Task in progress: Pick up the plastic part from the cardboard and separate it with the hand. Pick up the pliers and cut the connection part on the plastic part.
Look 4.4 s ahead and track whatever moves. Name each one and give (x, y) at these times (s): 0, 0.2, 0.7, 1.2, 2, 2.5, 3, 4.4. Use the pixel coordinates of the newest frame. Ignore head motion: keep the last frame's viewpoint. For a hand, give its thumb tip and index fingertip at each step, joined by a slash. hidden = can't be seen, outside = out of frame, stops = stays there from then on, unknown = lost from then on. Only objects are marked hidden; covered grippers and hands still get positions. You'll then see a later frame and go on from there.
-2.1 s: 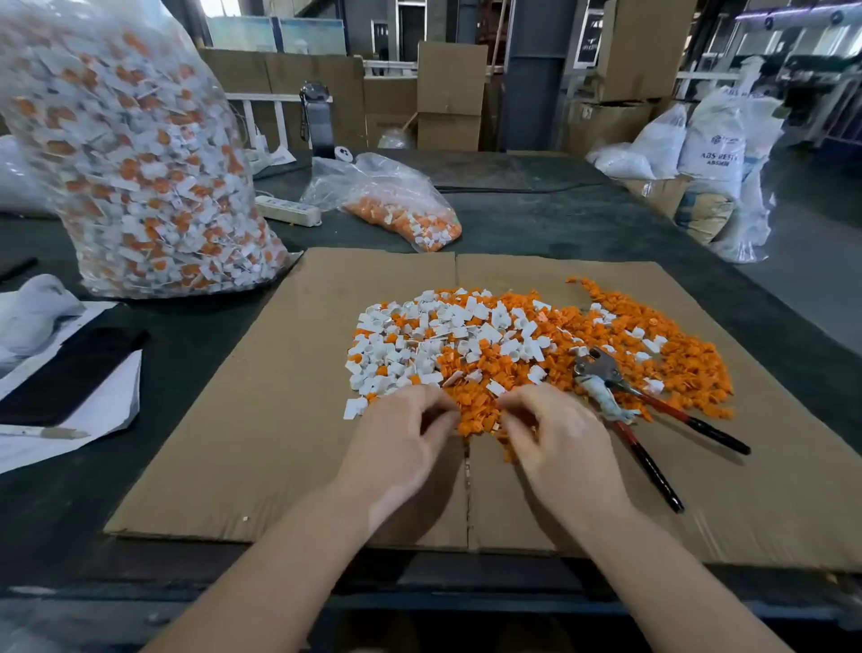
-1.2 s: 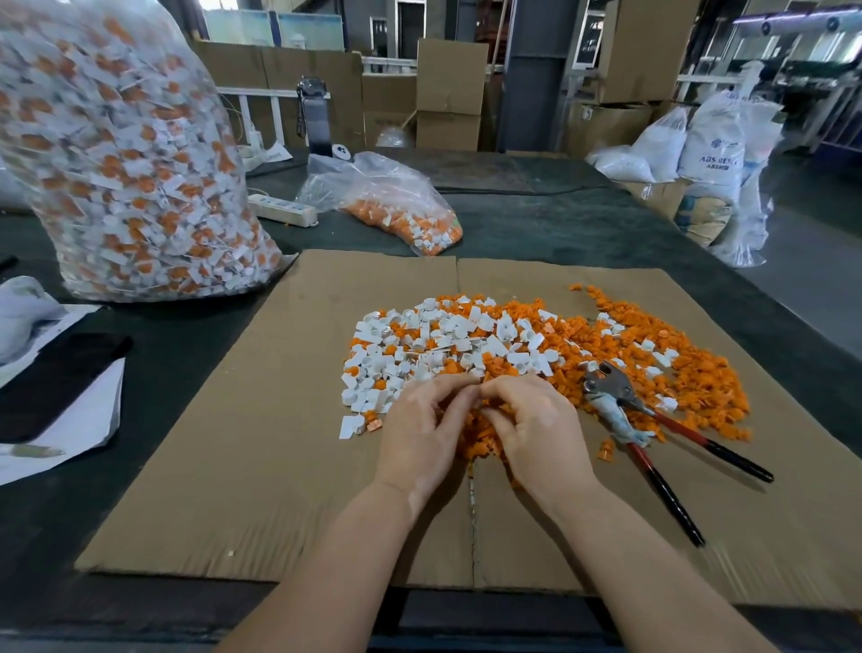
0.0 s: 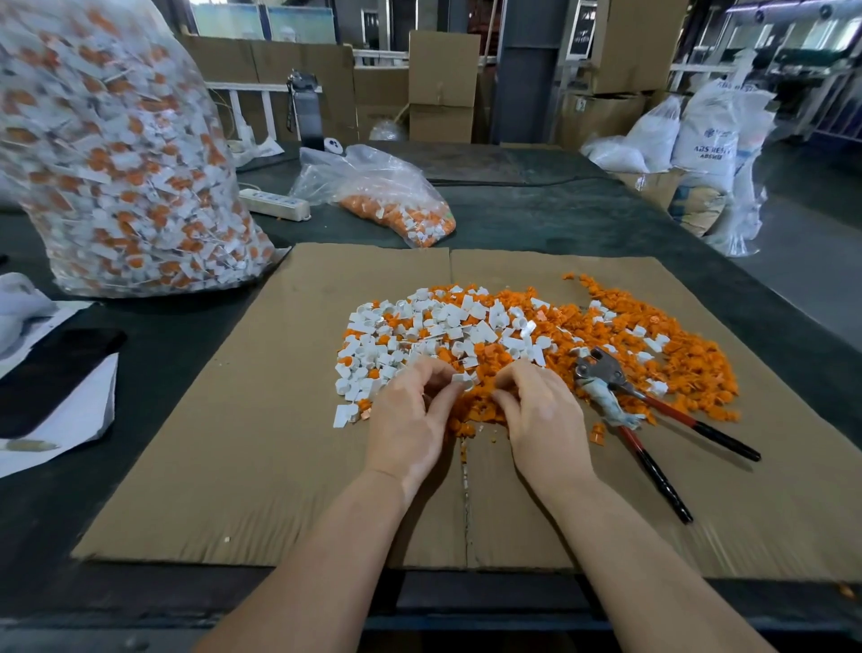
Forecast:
red and black handled pliers: (625, 403) (625, 403) (625, 403) (625, 403) (625, 403) (625, 403) (625, 403) (611, 390)
small white and orange plastic part: (459, 380) (463, 382) (466, 385) (468, 385) (469, 382) (468, 384) (464, 387) (462, 349)
left hand: (463, 377)/(464, 379) (463, 379)/(461, 379) (467, 378)/(465, 373) (469, 379)/(472, 381) (472, 383)/(477, 385) (467, 382)/(474, 384) (463, 382)/(473, 378) (467, 348)/(465, 353)
right hand: (497, 393)/(496, 385) (501, 387)/(486, 373) (501, 385)/(498, 374) (497, 384)/(492, 382) (483, 398)/(492, 408) (476, 398)/(476, 403) (478, 401)/(473, 378) (619, 412)/(652, 385)

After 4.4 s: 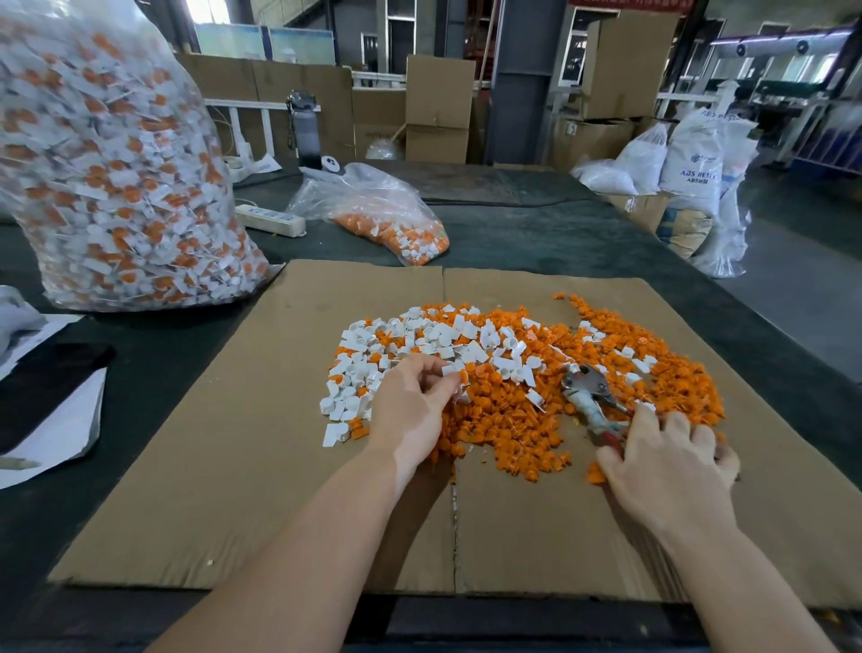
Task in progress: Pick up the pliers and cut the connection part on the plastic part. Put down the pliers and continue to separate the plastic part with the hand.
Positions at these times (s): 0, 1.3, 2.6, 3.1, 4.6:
red and black handled pliers: (599, 411) (487, 397) (565, 373) (579, 389) (579, 389)
small white and orange plastic part: (453, 369) (436, 352) (450, 377) (466, 383) (283, 387)
left hand: (457, 368)/(456, 372) (433, 351)/(434, 361) (444, 365)/(452, 363) (458, 405)/(479, 372) (381, 420)/(401, 411)
right hand: (607, 433)/(639, 406) (478, 400)/(480, 438) (547, 384)/(576, 347) (473, 399)/(469, 395) (432, 454)/(435, 430)

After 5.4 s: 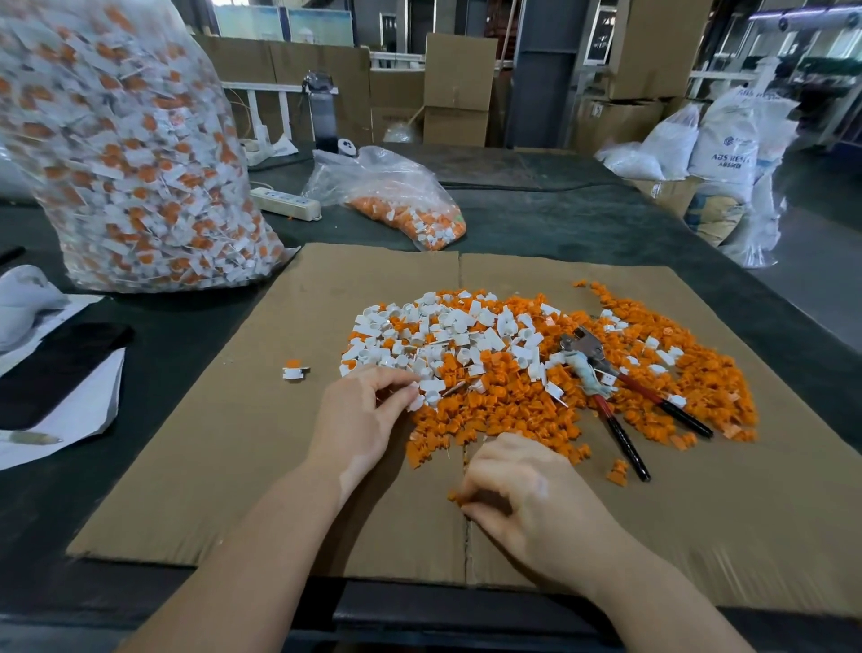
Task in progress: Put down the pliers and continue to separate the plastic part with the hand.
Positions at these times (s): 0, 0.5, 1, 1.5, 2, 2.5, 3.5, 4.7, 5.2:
small white and orange plastic part: (415, 400) (423, 386) (455, 392) (458, 390) (457, 388) (441, 392) (302, 370) stops
left hand: (412, 380)/(419, 371) (423, 375)/(430, 376) (451, 389)/(461, 382) (466, 403)/(469, 368) (460, 404)/(464, 374) (445, 405)/(452, 376) (344, 394)/(351, 401) (503, 530)/(508, 509) (369, 400)/(368, 401)
right hand: (461, 515)/(465, 511) (458, 406)/(451, 380) (466, 398)/(458, 393) (467, 396)/(464, 391) (479, 391)/(467, 377) (465, 396)/(448, 382) (474, 421)/(470, 409) (490, 406)/(490, 401) (492, 401)/(490, 399)

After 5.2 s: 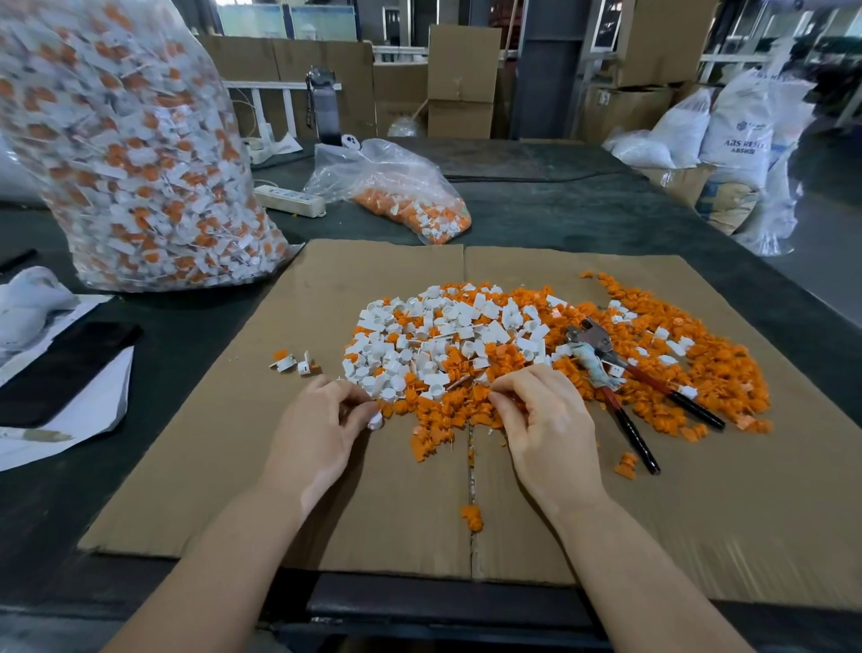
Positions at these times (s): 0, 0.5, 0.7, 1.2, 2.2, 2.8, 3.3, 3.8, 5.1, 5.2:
small white and orange plastic part: (374, 420) hidden hidden hidden (487, 435) (489, 421) (472, 381) (474, 384) stops
left hand: (373, 395)/(372, 395) (383, 416)/(375, 416) (382, 418)/(371, 418) (373, 410)/(377, 405) (490, 399)/(488, 378) (513, 422)/(490, 407) (475, 378)/(480, 380) (475, 389)/(480, 391) (470, 383)/(477, 383) (471, 383)/(480, 380)
right hand: (496, 394)/(495, 392) (497, 396)/(494, 392) (496, 396)/(495, 393) (497, 395)/(494, 391) (506, 385)/(507, 390) (511, 385)/(510, 392) (498, 388)/(497, 390) (494, 399)/(502, 414) (480, 398)/(488, 382) (483, 398)/(484, 367)

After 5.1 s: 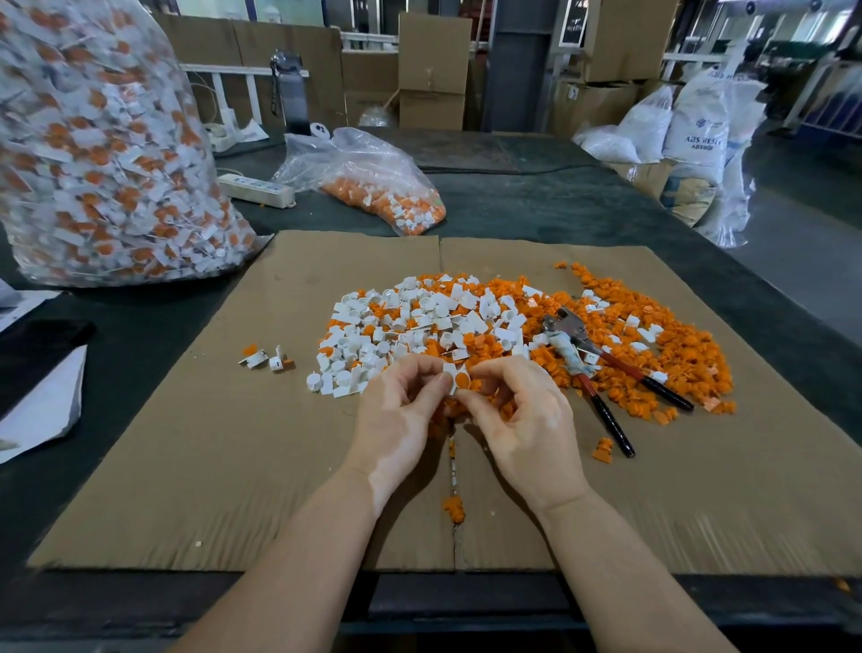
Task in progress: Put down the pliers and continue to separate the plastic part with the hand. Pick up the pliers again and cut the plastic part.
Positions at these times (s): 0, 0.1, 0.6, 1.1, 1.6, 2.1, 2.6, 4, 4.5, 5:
red and black handled pliers: (583, 362) (583, 362) (583, 362) (583, 362) (576, 337) (582, 354) (512, 345) (551, 330) (583, 356) (588, 363)
small white and orange plastic part: (457, 378) (456, 379) (454, 381) (456, 369) (454, 357) (462, 340) (448, 313) (413, 327) (379, 323) (450, 365)
left hand: (449, 374)/(457, 374) (450, 373)/(459, 371) (455, 375)/(461, 372) (458, 369)/(458, 370) (456, 357)/(458, 363) (455, 335)/(456, 338) (443, 309)/(446, 317) (411, 328)/(408, 327) (379, 321)/(383, 313) (448, 355)/(464, 358)
right hand: (460, 388)/(468, 373) (463, 388)/(463, 358) (466, 387)/(461, 368) (463, 389)/(468, 356) (538, 349)/(556, 328) (576, 375)/(620, 365) (508, 355)/(525, 391) (533, 341)/(556, 332) (564, 368)/(607, 349) (459, 380)/(451, 361)

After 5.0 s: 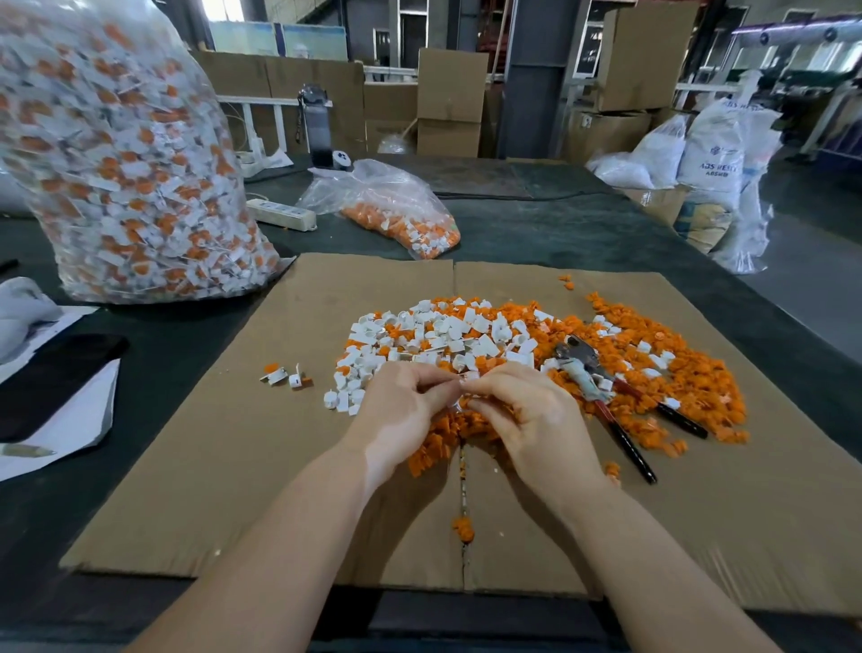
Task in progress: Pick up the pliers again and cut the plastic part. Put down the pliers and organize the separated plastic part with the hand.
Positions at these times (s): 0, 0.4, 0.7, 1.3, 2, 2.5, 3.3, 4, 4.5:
small white and orange plastic part: (462, 386) (374, 381) (321, 378) (275, 383) stops
small white plastic part: hidden hidden hidden hidden (373, 391) (457, 430) (460, 399) stops
left hand: (460, 377)/(476, 380) (460, 386)/(473, 396) (317, 356)/(321, 357) (361, 396)/(374, 397) (374, 385)/(372, 381) (462, 421)/(461, 429) (459, 392)/(467, 398) (462, 394)/(468, 400) (462, 398)/(469, 403)
right hand: (471, 401)/(463, 383) (464, 408)/(465, 410) (477, 407)/(474, 400) (437, 442)/(431, 432) (446, 449)/(431, 432) (487, 396)/(489, 389) (488, 398)/(479, 393) (479, 411)/(490, 427) (482, 412)/(492, 432)

